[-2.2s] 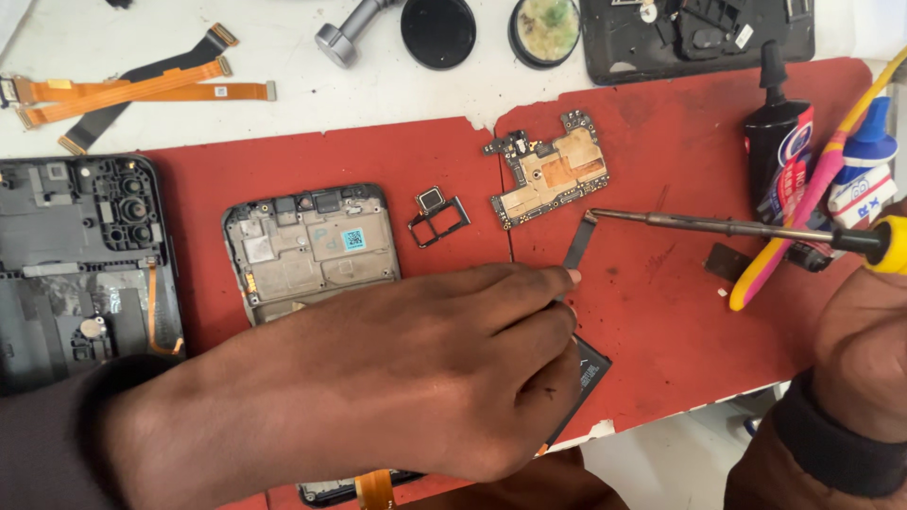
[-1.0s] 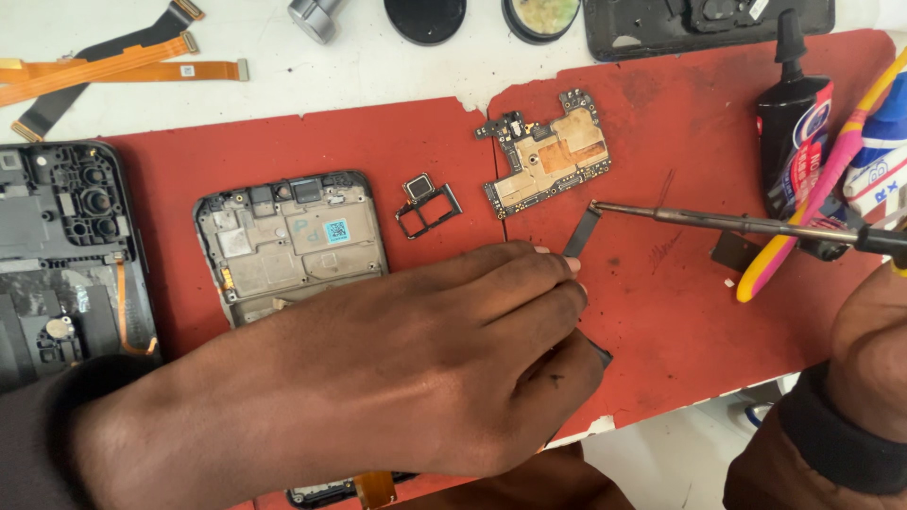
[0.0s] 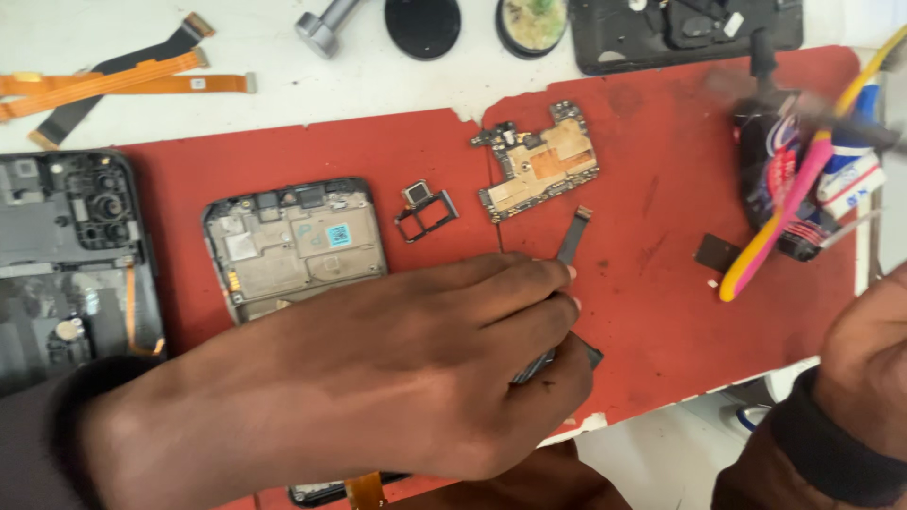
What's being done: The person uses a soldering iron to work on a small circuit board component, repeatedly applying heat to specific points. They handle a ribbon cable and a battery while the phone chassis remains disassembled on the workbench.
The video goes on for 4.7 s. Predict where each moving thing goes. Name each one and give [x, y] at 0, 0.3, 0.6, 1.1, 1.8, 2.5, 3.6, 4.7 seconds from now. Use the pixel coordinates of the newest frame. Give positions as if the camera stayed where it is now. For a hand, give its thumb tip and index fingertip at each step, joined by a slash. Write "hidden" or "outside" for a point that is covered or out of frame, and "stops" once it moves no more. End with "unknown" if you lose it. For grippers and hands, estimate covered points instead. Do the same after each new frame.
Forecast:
thin dark rectangular blade: [716, 254] [716, 254] [716, 254] hidden hidden outside outside outside
left hand: [506, 377]/[517, 355] [537, 371]/[578, 334] [591, 379]/[663, 323] [732, 265]/[819, 247] [737, 291]/[791, 266] outside outside outside

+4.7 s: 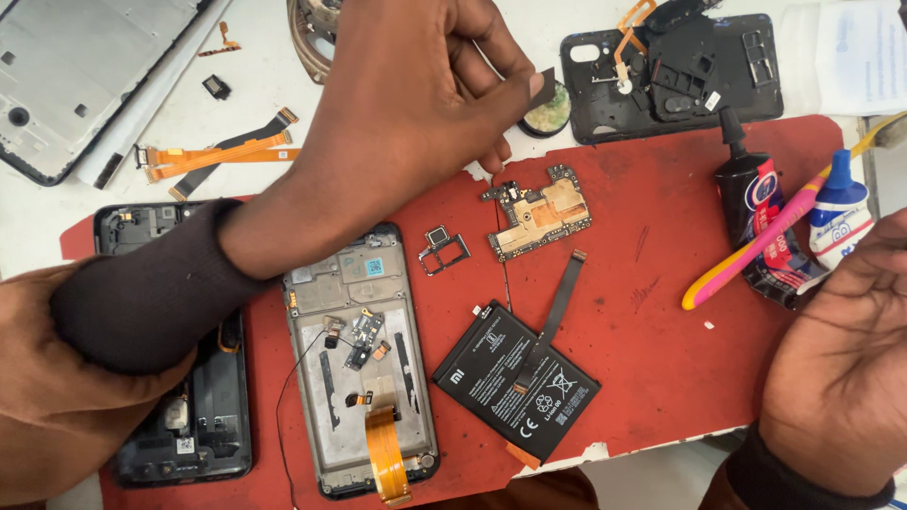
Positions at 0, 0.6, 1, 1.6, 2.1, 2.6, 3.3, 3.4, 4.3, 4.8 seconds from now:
thin dark rectangular blade: [540, 88] [546, 86] [543, 84] hidden hidden [538, 91] [587, 255] [583, 247] [584, 252] [579, 246]
left hand: [531, 83]/[516, 89] [527, 77]/[511, 86] [523, 75]/[512, 86] [498, 140]/[513, 123] [512, 171]/[503, 155] [524, 87]/[512, 86] [517, 280]/[559, 248] [521, 270]/[561, 240] [517, 264]/[544, 245] [516, 263]/[540, 242]
right hand: outside outside outside outside outside outside outside/[902, 291] unknown

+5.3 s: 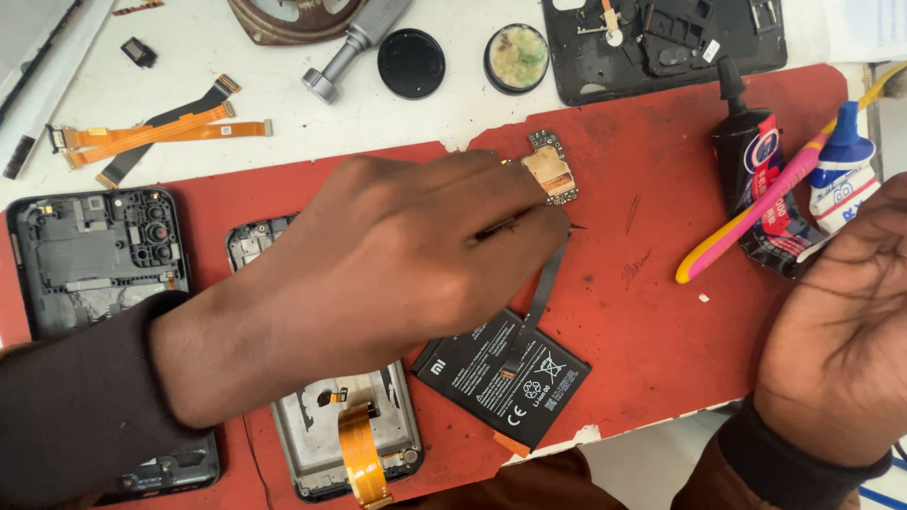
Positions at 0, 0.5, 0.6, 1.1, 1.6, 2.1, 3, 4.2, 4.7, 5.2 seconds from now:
yellow-handled soldering iron: hidden hidden [848, 327] [814, 300] [804, 298] [798, 298] [799, 296] [795, 315] [786, 299] [793, 301]
thin dark rectangular blade: [577, 228] [579, 229] [575, 226] hidden hidden hidden hidden [527, 100] [667, 133] [648, 126]
left hand: [493, 249]/[535, 221] [488, 253]/[531, 228] [486, 252]/[527, 227] [485, 254]/[518, 230] [492, 253]/[510, 234] [492, 250]/[513, 227] [488, 248]/[506, 228] [505, 88]/[503, 81] [655, 118]/[648, 103] [561, 159]/[546, 160]
right hand: [896, 278]/[867, 294] [893, 282]/[860, 293] [893, 282]/[861, 293] [887, 286]/[854, 296] [885, 290]/[848, 299] [882, 295]/[842, 298] [879, 301]/[836, 300] [888, 308]/[838, 302] outside/[858, 300] outside/[869, 305]

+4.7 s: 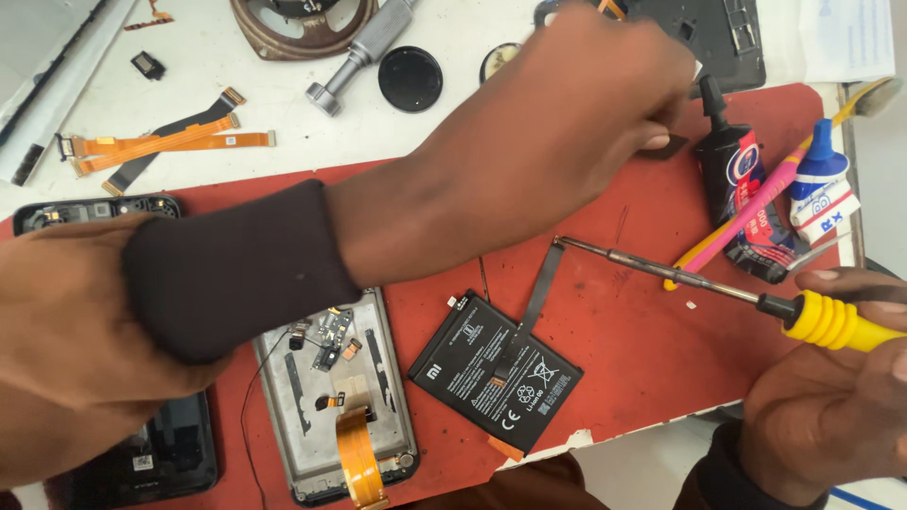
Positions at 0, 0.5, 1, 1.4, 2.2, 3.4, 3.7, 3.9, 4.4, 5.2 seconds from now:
yellow-handled soldering iron: [778, 307] [785, 310] [789, 309] [787, 308] [801, 310] [793, 307] [811, 307] [803, 304] [815, 300] [797, 305]
thin dark rectangular blade: [666, 147] [649, 140] [632, 134] [668, 144] [628, 155] stops
left hand: [656, 132]/[649, 118] [567, 170]/[553, 170] [598, 110]/[609, 84] [640, 114]/[654, 90] [488, 303]/[501, 270] [500, 321]/[524, 283] [501, 328]/[515, 298] [500, 324]/[519, 291] [498, 324]/[520, 292] [507, 323]/[520, 286]
right hand: [897, 320]/[846, 309] outside/[856, 314] outside/[856, 315] [906, 332]/[848, 315] [894, 338]/[837, 318] [899, 342]/[838, 316] [899, 344]/[839, 316] [901, 344]/[838, 315] [897, 341]/[832, 317] [899, 360]/[843, 330]

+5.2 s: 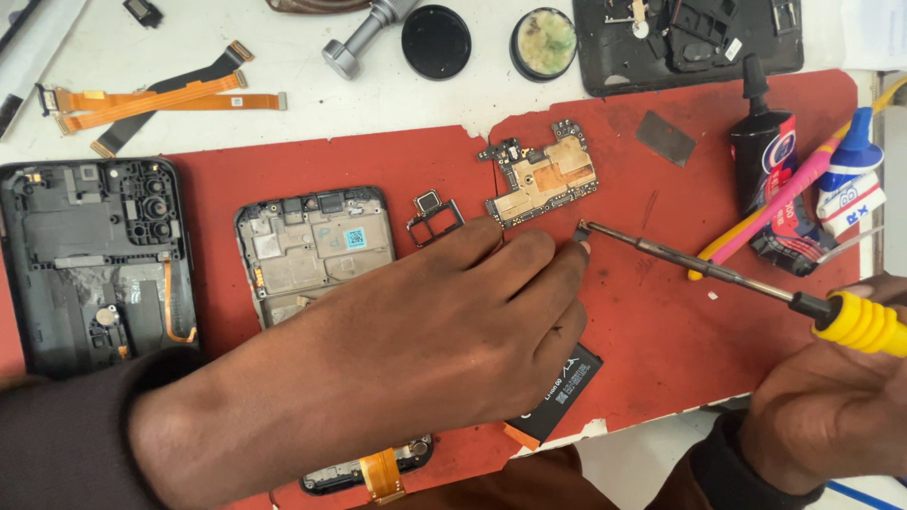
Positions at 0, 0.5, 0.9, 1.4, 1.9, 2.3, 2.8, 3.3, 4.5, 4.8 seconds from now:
yellow-handled soldering iron: [811, 306] [806, 322] [791, 336] [783, 335] [799, 327] [790, 291] [800, 254] [795, 250] [799, 264] [806, 267]
small copper-shielded circuit board: [544, 176] [544, 176] [544, 176] [544, 176] [544, 176] [544, 176] [567, 182] [576, 189] stops
left hand: [527, 325]/[543, 285] [516, 318]/[542, 278] [510, 318]/[539, 279] [507, 317]/[541, 271] [505, 318]/[544, 265] [502, 340]/[503, 319] [411, 226]/[490, 185] [426, 229]/[517, 187] [453, 222]/[516, 193] [443, 226]/[521, 192]
right hand: outside/[853, 334] [906, 390]/[857, 348] [899, 411]/[858, 363] [895, 412]/[865, 360] outside/[862, 350] outside/[863, 327] outside/[860, 288] outside/[856, 275] [906, 328]/[855, 290] [906, 331]/[855, 289]

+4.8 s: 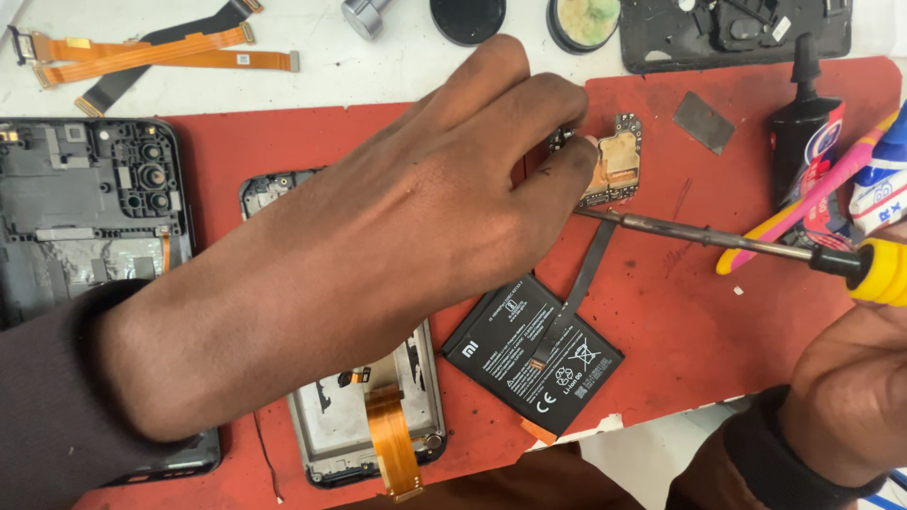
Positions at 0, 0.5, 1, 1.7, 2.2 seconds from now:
yellow-handled soldering iron: [833, 262] [824, 271] [869, 273] [868, 282] [848, 283]
small copper-shielded circuit board: [607, 164] [605, 164] [603, 163] [629, 167] [638, 171]
left hand: [460, 196]/[549, 160] [441, 200]/[536, 166] [437, 193]/[543, 157] [516, 214]/[597, 151] [529, 214]/[605, 157]
right hand: outside/[885, 287] outside/[893, 297] outside outside outside/[899, 306]

